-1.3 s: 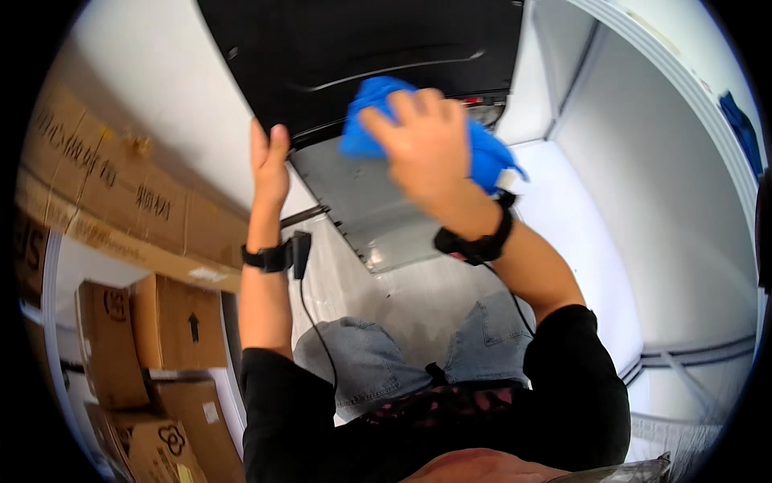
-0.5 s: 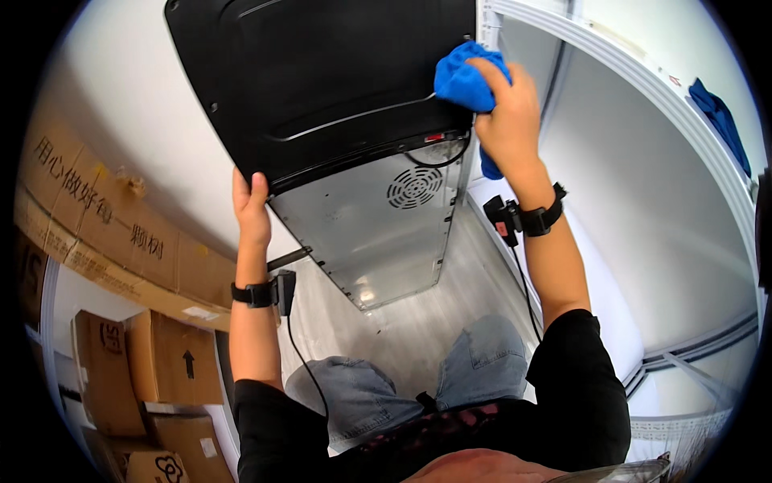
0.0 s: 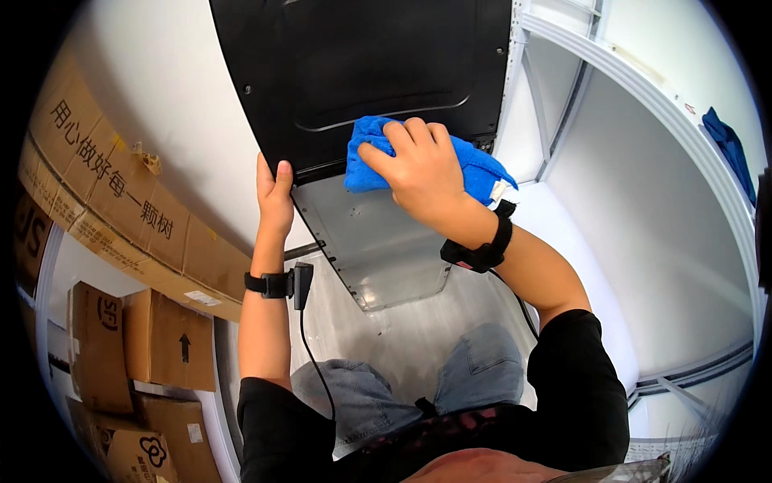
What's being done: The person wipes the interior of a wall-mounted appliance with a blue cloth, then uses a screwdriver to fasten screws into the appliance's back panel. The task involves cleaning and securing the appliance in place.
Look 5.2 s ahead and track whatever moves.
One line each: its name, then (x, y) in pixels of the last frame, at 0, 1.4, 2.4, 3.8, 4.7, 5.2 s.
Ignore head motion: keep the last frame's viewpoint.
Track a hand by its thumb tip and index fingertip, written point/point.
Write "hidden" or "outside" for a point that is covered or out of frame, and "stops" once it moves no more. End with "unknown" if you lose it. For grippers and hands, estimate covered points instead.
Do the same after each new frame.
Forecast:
bright blue folded cloth: (410, 159) (515, 100) outside (372, 173) (437, 122) (440, 169)
left hand: (283, 160)/(282, 138) (292, 160)/(287, 137) (299, 157)/(292, 135) (287, 159)/(282, 137) (284, 160)/(276, 135) (291, 158)/(286, 139)
right hand: (390, 158)/(375, 148) (526, 97)/(507, 56) outside (376, 177)/(359, 153) (452, 135)/(436, 103) (460, 178)/(436, 150)

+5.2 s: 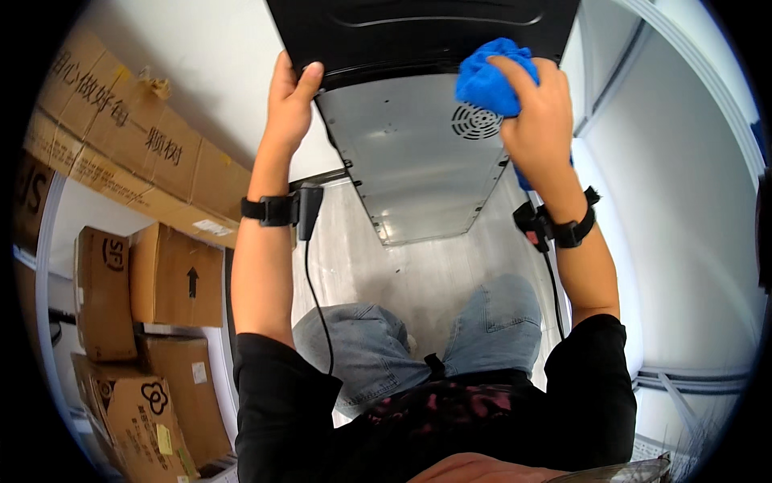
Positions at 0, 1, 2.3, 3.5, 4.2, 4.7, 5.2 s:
bright blue folded cloth: (497, 87) (468, 121) (465, 182) (485, 198) (483, 205) (396, 215) (491, 182)
left hand: (318, 60)/(314, 41) (313, 61)/(308, 40) (314, 53)/(308, 30) (361, 174)/(333, 157) (364, 194)/(337, 165) (369, 197)/(343, 167) (371, 197)/(342, 174)
right hand: (518, 102)/(496, 64) (477, 140)/(466, 102) (467, 192)/(462, 166) (485, 200)/(504, 182) (479, 208)/(506, 197) (397, 231)/(413, 207) (491, 184)/(508, 172)

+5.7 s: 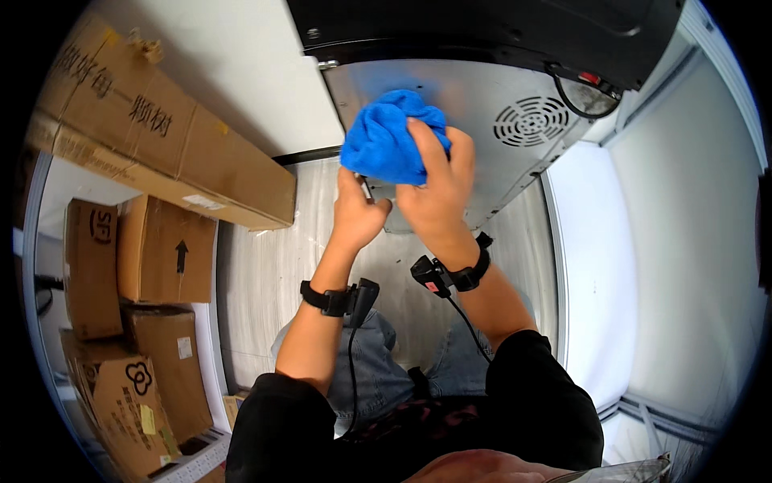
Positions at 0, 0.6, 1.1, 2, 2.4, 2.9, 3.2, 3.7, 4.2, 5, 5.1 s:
bright blue folded cloth: (392, 140) (355, 112) (434, 109) (585, 149) (555, 144) (554, 144) (526, 99) (488, 93) (427, 85) (522, 149) (539, 158)
right hand: (412, 160)/(414, 122) (379, 133)/(373, 80) (444, 117)/(440, 57) (583, 131)/(618, 99) (559, 124)/(591, 89) (549, 137)/(588, 82) (521, 89)/(562, 37) (494, 92)/(512, 25) (458, 113)/(457, 39) (530, 172)/(544, 128) (538, 176)/(555, 134)

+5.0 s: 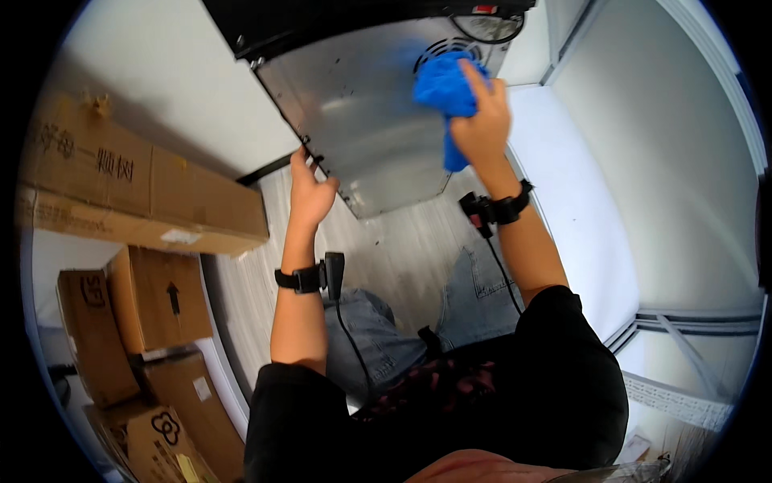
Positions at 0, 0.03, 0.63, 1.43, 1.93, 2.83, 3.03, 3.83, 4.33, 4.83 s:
bright blue folded cloth: (450, 94) (471, 97) (345, 169) (391, 193) (408, 193) (368, 211) (406, 213) (483, 247) (666, 238) (740, 287)
left hand: (332, 182)/(307, 146) (334, 182)/(309, 146) (328, 180)/(311, 146) (327, 190)/(304, 147) (326, 192)/(306, 143) (327, 195)/(301, 151) (350, 203)/(342, 191) (542, 259)/(533, 193) unknown
right hand: (465, 113)/(464, 69) (474, 115)/(477, 72) (365, 179)/(358, 147) (391, 196)/(406, 177) (414, 193)/(425, 175) (369, 206)/(394, 190) (406, 205)/(431, 182) (557, 209)/(598, 162) unknown

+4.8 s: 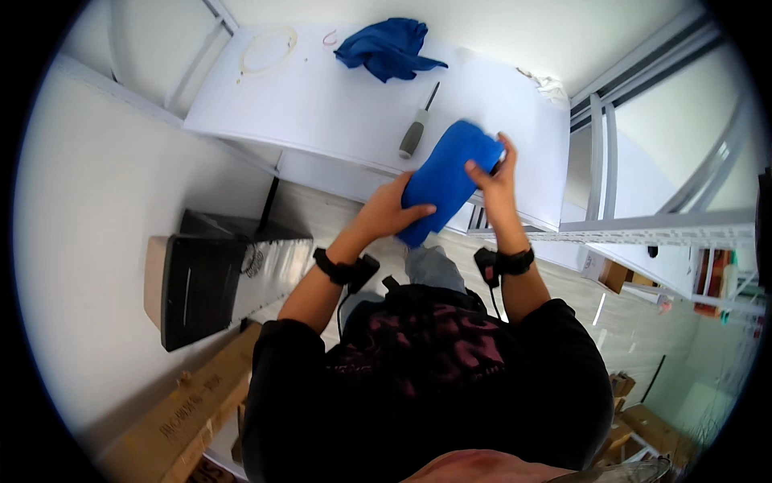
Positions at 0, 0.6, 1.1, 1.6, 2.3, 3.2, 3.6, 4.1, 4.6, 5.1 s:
bright blue folded cloth: (450, 179) (479, 134) stops
gray-handled screwdriver: (419, 122) (419, 122) (441, 117) (295, 179) (211, 314) (207, 315) (207, 314) (207, 315) (200, 319) (202, 319)
left hand: (429, 208)/(419, 172) (313, 320)/(295, 316) (185, 365)/(177, 358) (169, 311)/(157, 303) (177, 293)/(167, 283) (177, 292)/(167, 283) (176, 295)/(167, 287) (188, 298)/(201, 296) (188, 291)/(196, 286) (188, 291)/(194, 283)
right hand: (471, 159)/(498, 136) (437, 116)/(444, 99) (431, 118)/(447, 102) (304, 185)/(309, 159) (227, 322)/(218, 306) (221, 321)/(215, 307) (223, 327)/(214, 305) (222, 328)/(218, 308) (217, 327)/(216, 314) (219, 331)/(219, 315)

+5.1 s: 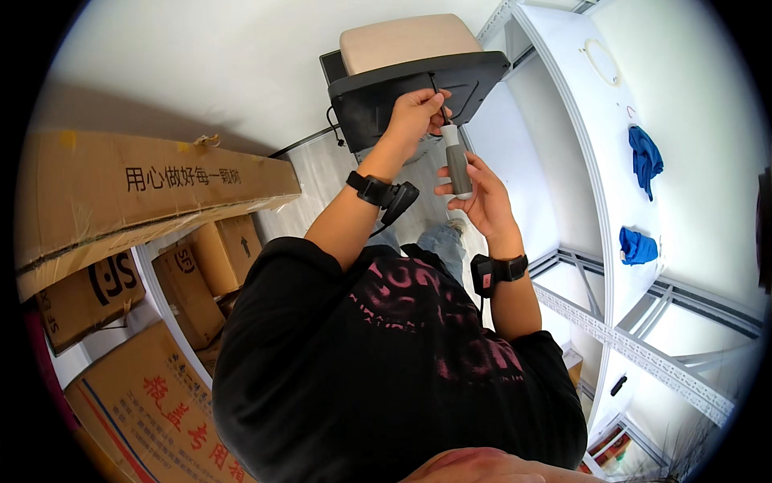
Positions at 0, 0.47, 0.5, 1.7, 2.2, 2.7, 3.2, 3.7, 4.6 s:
gray-handled screwdriver: (450, 136) (454, 140) (454, 140) (554, 184) (608, 200) (618, 215) (618, 215) (609, 173) (523, 132)
small metal screw: (431, 74) (434, 76) (435, 76) (562, 124) (619, 153) (624, 169) stops
left hand: (441, 94)/(449, 97) (441, 93)/(443, 88) (441, 93)/(443, 88) (551, 117)/(554, 121) (610, 135)/(608, 138) (613, 165)/(613, 164) (608, 162)/(613, 159) (585, 136)/(584, 132) (499, 80)/(511, 86)
right hand: (465, 170)/(454, 152) (463, 178)/(462, 155) (463, 178)/(463, 155) (566, 216)/(554, 198) (615, 218)/(607, 209) (621, 231)/(615, 223) (621, 230)/(615, 223) (615, 192)/(607, 185) (545, 157)/(527, 150)

